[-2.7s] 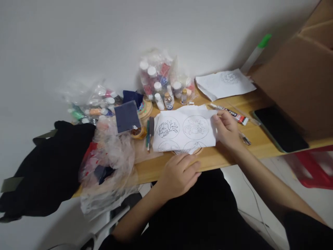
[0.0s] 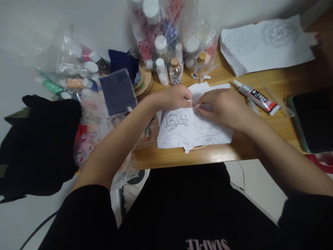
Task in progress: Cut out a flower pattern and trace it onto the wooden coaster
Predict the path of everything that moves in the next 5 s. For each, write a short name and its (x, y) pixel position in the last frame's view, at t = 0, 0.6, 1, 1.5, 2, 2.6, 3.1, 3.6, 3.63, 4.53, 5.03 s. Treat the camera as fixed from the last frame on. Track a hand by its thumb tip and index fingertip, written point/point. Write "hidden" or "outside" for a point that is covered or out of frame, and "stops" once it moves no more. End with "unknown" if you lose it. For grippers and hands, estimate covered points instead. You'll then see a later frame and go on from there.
white pattern sheets with circular drawings: (194, 124) (197, 127) (196, 128) (200, 130) (199, 129) (199, 130) (199, 131) (200, 133) (200, 133) (195, 128) (195, 125)
left hand: (190, 105)/(185, 109) (191, 116)/(182, 113) (190, 115)/(182, 111) (189, 121)/(194, 116) (190, 119)/(189, 116) (190, 120)/(192, 117) (190, 121)/(194, 117) (189, 121)/(194, 116) (189, 121)/(194, 117) (184, 119)/(188, 117) (185, 122)/(188, 120)
right hand: (198, 109)/(198, 109) (198, 115)/(197, 114) (200, 117)/(195, 114) (201, 126)/(198, 121) (197, 123)/(195, 119) (203, 124)/(196, 125) (203, 127)/(197, 128) (198, 129)/(197, 125) (199, 129)/(197, 125) (205, 128)/(200, 132) unknown

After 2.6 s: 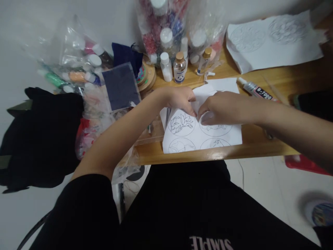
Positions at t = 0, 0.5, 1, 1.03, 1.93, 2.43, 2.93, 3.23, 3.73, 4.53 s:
white pattern sheets with circular drawings: (201, 127) (201, 128) (202, 130) (202, 130) (198, 125) (198, 122) (200, 122) (202, 122) (190, 128) (206, 128)
left hand: (193, 117)/(195, 114) (192, 117)/(197, 114) (191, 117)/(197, 113) (191, 118)/(197, 114) (187, 116)/(190, 113) (187, 119)/(190, 117) (173, 93)/(173, 88) (166, 141)/(165, 143) (174, 131)/(170, 124) (187, 135)/(186, 126)
right hand: (206, 121)/(198, 122) (205, 124)/(199, 125) (201, 126)/(199, 122) (201, 126)/(199, 123) (207, 125)/(202, 128) unknown

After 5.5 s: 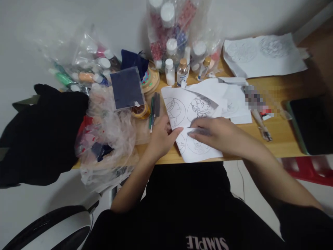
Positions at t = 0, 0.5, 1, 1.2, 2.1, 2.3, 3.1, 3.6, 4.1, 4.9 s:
left hand: (182, 128)/(177, 121) (182, 130)/(177, 120) (184, 130)/(178, 119) (183, 131)/(178, 120) (184, 135)/(180, 128) (184, 135)/(179, 127) (185, 137)/(180, 128) (187, 139)/(182, 128) (189, 140)/(184, 129) (191, 140)/(185, 130)
right hand: (193, 133)/(193, 133) (189, 130)/(188, 134) (189, 130)/(188, 133) (188, 130)/(187, 133) (189, 135)/(189, 135) (187, 135)/(189, 136) (189, 136)/(191, 138) (191, 137)/(192, 137) (191, 138)/(193, 139) (195, 140)/(193, 140)

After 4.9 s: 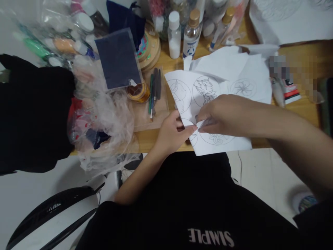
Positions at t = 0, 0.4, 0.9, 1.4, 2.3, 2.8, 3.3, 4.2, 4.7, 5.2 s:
white pattern sheets with circular drawings: (212, 89) (213, 88) (213, 88) (215, 87) (219, 89) (219, 90) (218, 89) (218, 89) (218, 90) (213, 87)
left hand: (197, 128)/(191, 115) (199, 130)/(191, 115) (198, 127)/(192, 115) (200, 131)/(194, 117) (201, 134)/(196, 119) (203, 136)/(195, 118) (202, 133)/(195, 117) (204, 137)/(198, 117) (205, 138)/(199, 116) (205, 140)/(195, 117)
right hand: (202, 127)/(199, 127) (201, 127)/(198, 127) (203, 127)/(198, 126) (203, 127)/(198, 123) (204, 134)/(200, 132) (201, 132)/(202, 134) (208, 133)/(209, 135) (211, 133)/(209, 135) (214, 134)/(215, 140) unknown

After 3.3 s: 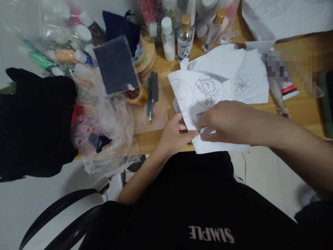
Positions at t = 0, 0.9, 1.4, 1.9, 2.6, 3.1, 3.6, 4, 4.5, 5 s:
white pattern sheets with circular drawings: (213, 89) (214, 89) (214, 90) (209, 87) (210, 92) (206, 89) (181, 95) (183, 103) (227, 99) (210, 106)
torn paper square with flower pattern: hidden hidden hidden hidden (245, 126) (289, 124) (277, 122) hidden hidden hidden
left hand: (200, 133)/(193, 117) (203, 137)/(196, 117) (203, 138)/(197, 116) (203, 139)/(193, 117) (206, 145)/(191, 120) (195, 101)/(190, 93) (162, 118)/(157, 106) (159, 123)/(153, 109) (168, 111)/(172, 107) (184, 105)/(186, 95)
right hand: (206, 132)/(207, 134) (209, 132)/(208, 134) (212, 133)/(214, 139) unknown

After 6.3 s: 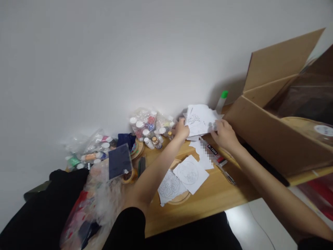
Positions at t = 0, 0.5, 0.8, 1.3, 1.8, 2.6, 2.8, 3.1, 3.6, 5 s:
left hand: (187, 128)/(188, 120) (187, 128)/(190, 116) (189, 137)/(194, 133) (159, 177)/(162, 174) stops
right hand: (212, 130)/(213, 121) (210, 137)/(207, 132) (210, 135)/(207, 131) (211, 160)/(217, 163) (219, 157)/(222, 153) (221, 159)/(227, 161) (219, 157)/(225, 158) (216, 153)/(220, 152) (214, 150)/(218, 143) unknown

